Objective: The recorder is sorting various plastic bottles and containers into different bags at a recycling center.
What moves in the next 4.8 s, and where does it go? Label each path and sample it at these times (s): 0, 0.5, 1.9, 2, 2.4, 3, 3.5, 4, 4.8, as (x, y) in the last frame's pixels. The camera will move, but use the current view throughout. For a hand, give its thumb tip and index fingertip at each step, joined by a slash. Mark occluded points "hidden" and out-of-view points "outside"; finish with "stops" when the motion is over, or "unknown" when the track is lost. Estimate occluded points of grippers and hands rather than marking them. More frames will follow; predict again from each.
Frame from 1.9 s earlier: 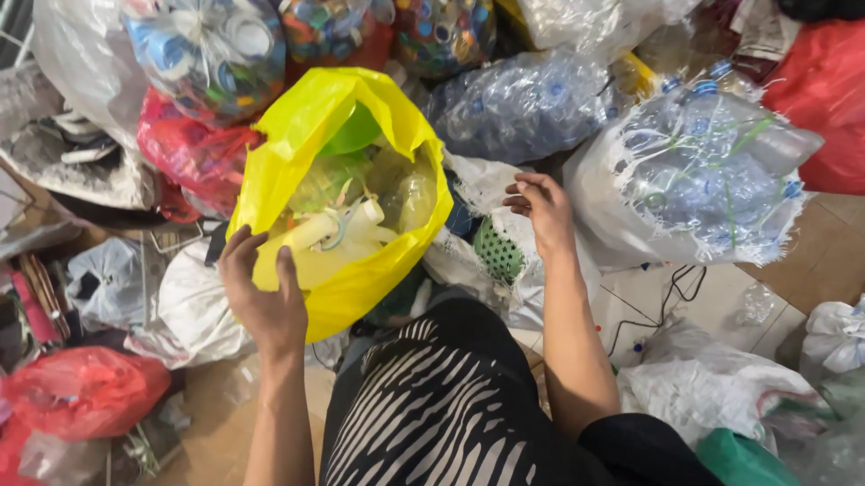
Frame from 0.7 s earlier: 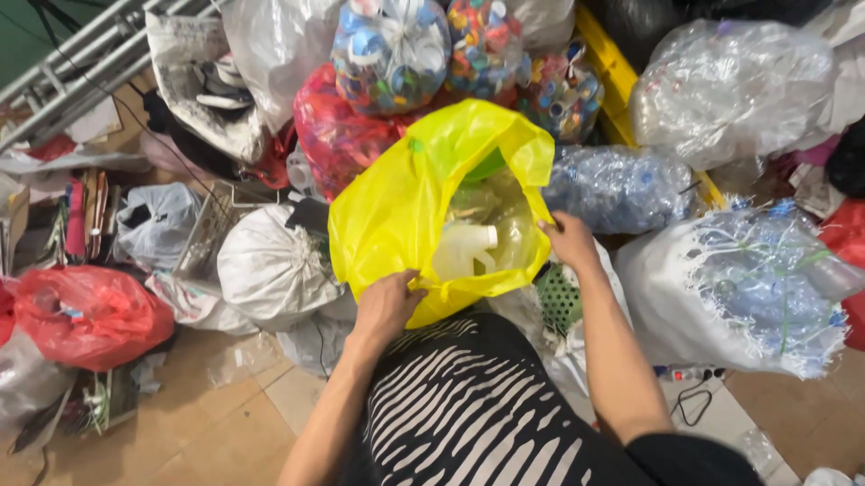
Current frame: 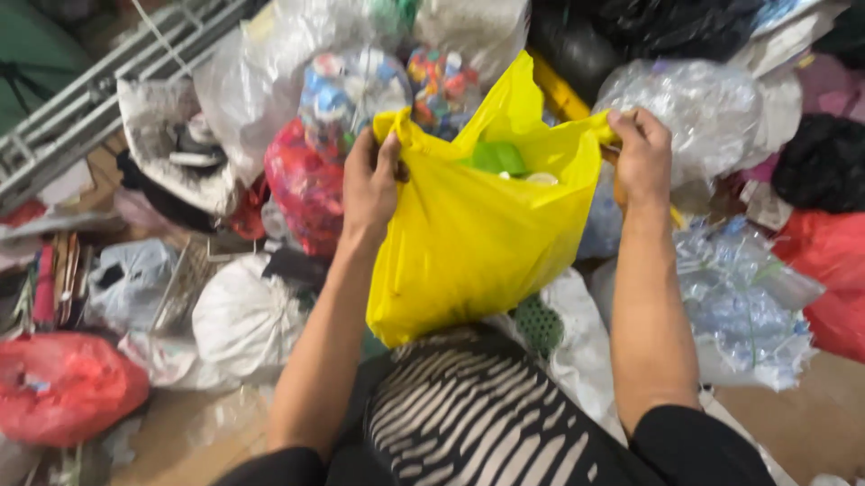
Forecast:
yellow plastic bag of containers: (480, 216) (500, 134) (487, 177) stops
white woven sack with green basket and mixed plastics: (554, 337) (554, 337) (554, 337) (554, 337) (554, 337) (554, 337) (554, 337) (554, 337) (523, 293)
left hand: (394, 142)/(401, 146) (414, 159)/(406, 138) (292, 423)/(296, 427) (293, 426)/(295, 431) (285, 335)/(289, 337) (409, 341)/(406, 341) (495, 329)/(485, 311) (472, 306)/(486, 270) (482, 294)/(486, 283)
right hand: (615, 113)/(615, 131) (587, 116)/(585, 111) (477, 400)/(493, 389) (476, 419)/(494, 409) (503, 438)/(534, 436) (568, 448)/(568, 439) outside outside/(573, 485) (581, 474)/(579, 468)

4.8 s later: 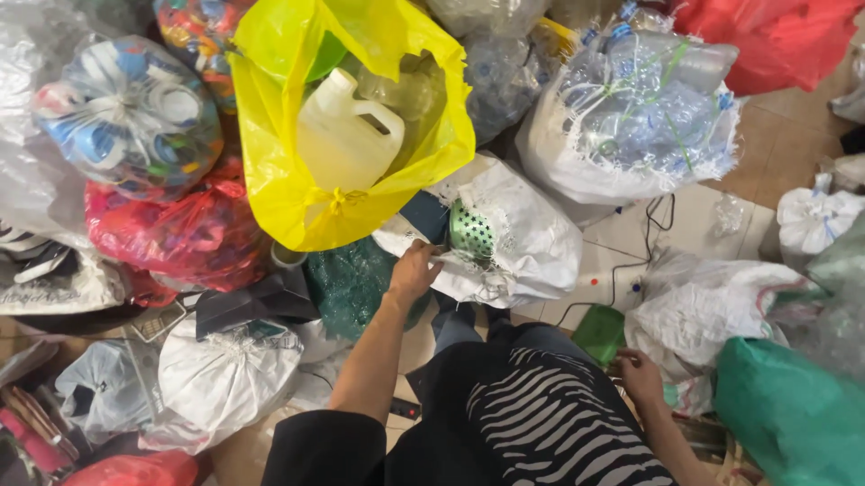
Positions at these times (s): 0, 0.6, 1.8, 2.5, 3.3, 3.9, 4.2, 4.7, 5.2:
white woven sack with green basket and mixed plastics: (482, 232) (495, 236) (508, 231) (500, 240) (513, 238) (517, 216) (510, 221) (500, 232) (507, 230)
left hand: (442, 266)/(440, 252) (413, 361)/(398, 353) (490, 408)/(472, 416) (439, 447)/(432, 449) (430, 349)/(430, 348) (557, 240)/(504, 260) (551, 245)/(504, 258) (473, 303)/(462, 302) (470, 390)/(472, 394)
right hand: (620, 357)/(617, 350) (571, 275)/(564, 264) (598, 283)/(585, 261) (535, 295)/(533, 283) (579, 269)/(581, 262) (618, 285)/(613, 281) (619, 288)/(614, 284) (562, 206)/(553, 199) (471, 156)/(458, 137)

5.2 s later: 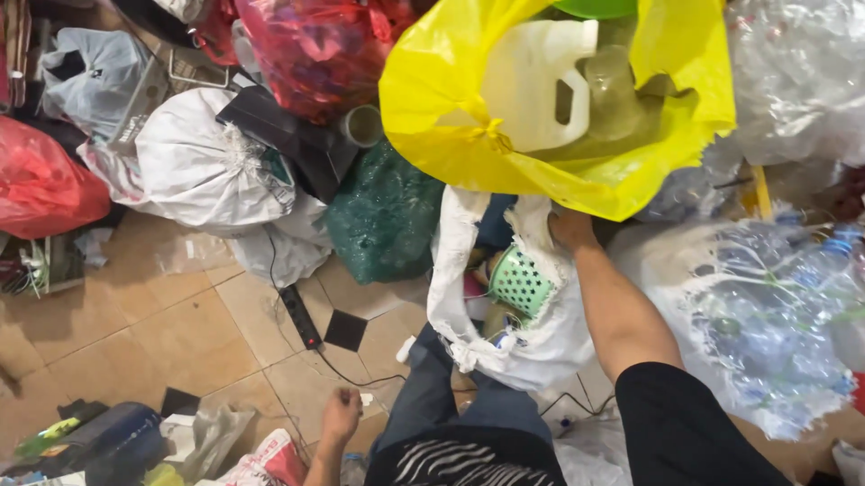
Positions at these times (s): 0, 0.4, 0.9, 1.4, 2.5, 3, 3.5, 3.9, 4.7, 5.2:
white woven sack with green basket and mixed plastics: (511, 286) (511, 286) (511, 286) (511, 286) (516, 285) (511, 287) (517, 290) (521, 287) (536, 297) (527, 299)
left hand: (357, 385)/(355, 389) (384, 386)/(384, 381) (379, 393)/(379, 387) (409, 356)/(408, 355) (445, 282)/(438, 275) (504, 315)/(493, 313) (499, 317)/(488, 305) (494, 315)/(482, 299) (450, 320)/(452, 304) (450, 314)/(443, 316)
right hand: (550, 212)/(556, 187) (539, 227)/(545, 222) (570, 285)/(589, 273) (588, 282)/(595, 259) (585, 361)/(587, 348) (526, 336)/(519, 327) (469, 369)/(469, 356) (521, 334)/(600, 323) (666, 340)/(652, 325) (573, 405)/(608, 378)

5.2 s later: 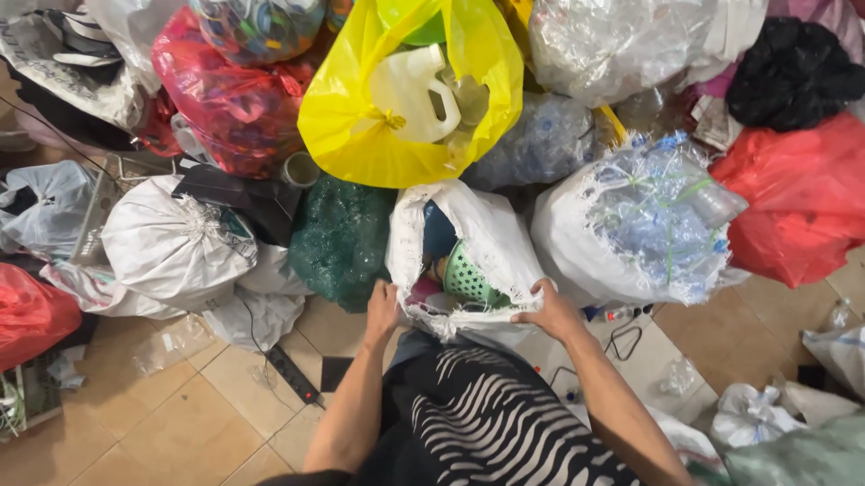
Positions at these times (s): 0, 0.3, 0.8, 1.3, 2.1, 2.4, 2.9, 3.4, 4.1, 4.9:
white woven sack with green basket and mixed plastics: (462, 259) (463, 259) (462, 258) (467, 258) (463, 252) (470, 252) (471, 242) (471, 238) (475, 232) (446, 244)
left hand: (394, 284)/(390, 290) (402, 291)/(393, 290) (390, 301)/(390, 303) (399, 298)/(396, 298) (406, 290)/(403, 285) (408, 293)/(406, 292) (409, 289)/(409, 288) (406, 286)/(405, 284) (410, 294)/(401, 288) (406, 399)/(395, 395)
right hand: (513, 320)/(537, 291) (526, 312)/(529, 304) (527, 296)/(529, 288) (538, 298)/(542, 294) (539, 284)/(545, 276) (550, 281)/(554, 270) (559, 270)/(560, 260) (562, 265)/(562, 257) (580, 276)/(587, 263) (575, 335)/(572, 324)

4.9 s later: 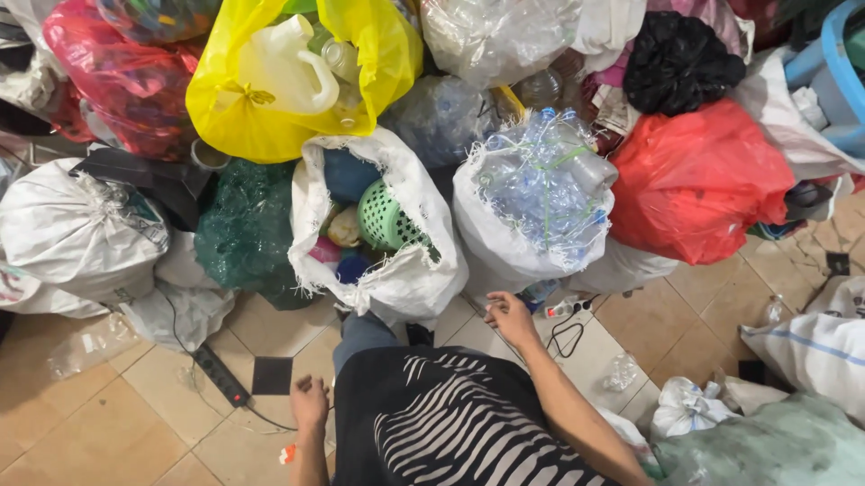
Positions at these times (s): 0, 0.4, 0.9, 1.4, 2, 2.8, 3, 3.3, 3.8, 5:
white woven sack of clear bottles tied with green string: (534, 200) (534, 200) (534, 200) (534, 200) (542, 186) (552, 188) (546, 192) (541, 195) (542, 195) (547, 199)
left hand: (319, 379)/(309, 376) (298, 337)/(290, 333) (373, 264)/(372, 250) (486, 188)/(481, 179) (491, 183)/(487, 181) (495, 212)/(482, 209) (488, 221)/(468, 214) (490, 220)/(475, 212) (487, 216)/(477, 213) (491, 231)/(490, 232)
right hand: (489, 307)/(487, 297) (474, 298)/(473, 289) (513, 258)/(513, 249) (523, 214)/(538, 188) (538, 196)/(540, 187) (561, 218)/(561, 218) (563, 226)/(562, 226) (548, 230)/(546, 219) (509, 208)/(502, 184) (507, 201)/(497, 197)

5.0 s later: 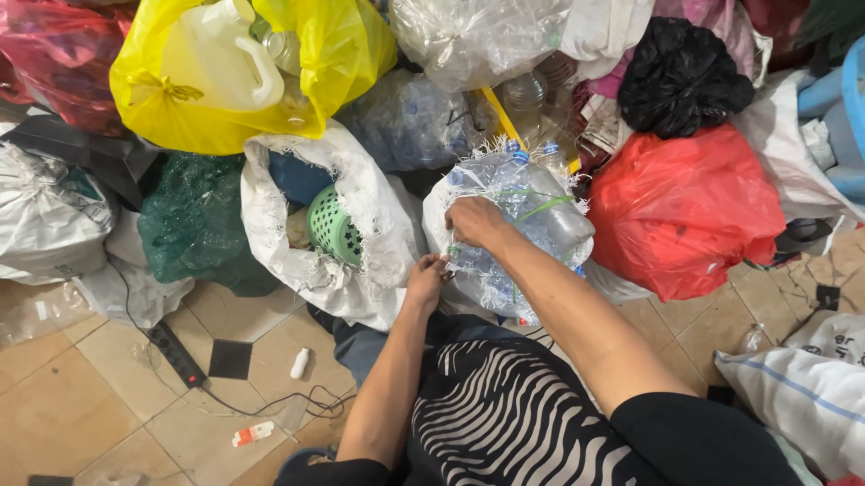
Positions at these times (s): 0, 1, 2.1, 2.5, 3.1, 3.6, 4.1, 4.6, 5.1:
white woven sack of clear bottles tied with green string: (510, 229) (507, 230) (509, 230) (509, 230) (509, 230) (509, 230) (509, 230) (503, 225) (502, 209)
left hand: (446, 256)/(445, 257) (442, 249)/(448, 241) (399, 309)/(404, 300) (347, 342)/(359, 344) (281, 429)/(285, 427) (281, 384)/(298, 392) (362, 292)/(373, 303) (387, 266)/(404, 284) (308, 265)/(321, 278)
right hand: (460, 232)/(451, 227) (456, 235)/(450, 217) (565, 299)/(568, 288) (535, 300)/(536, 286) (451, 331)/(446, 311) (499, 297)/(498, 274) (581, 193)/(583, 178) (525, 158)/(528, 155) (499, 147)/(507, 136)

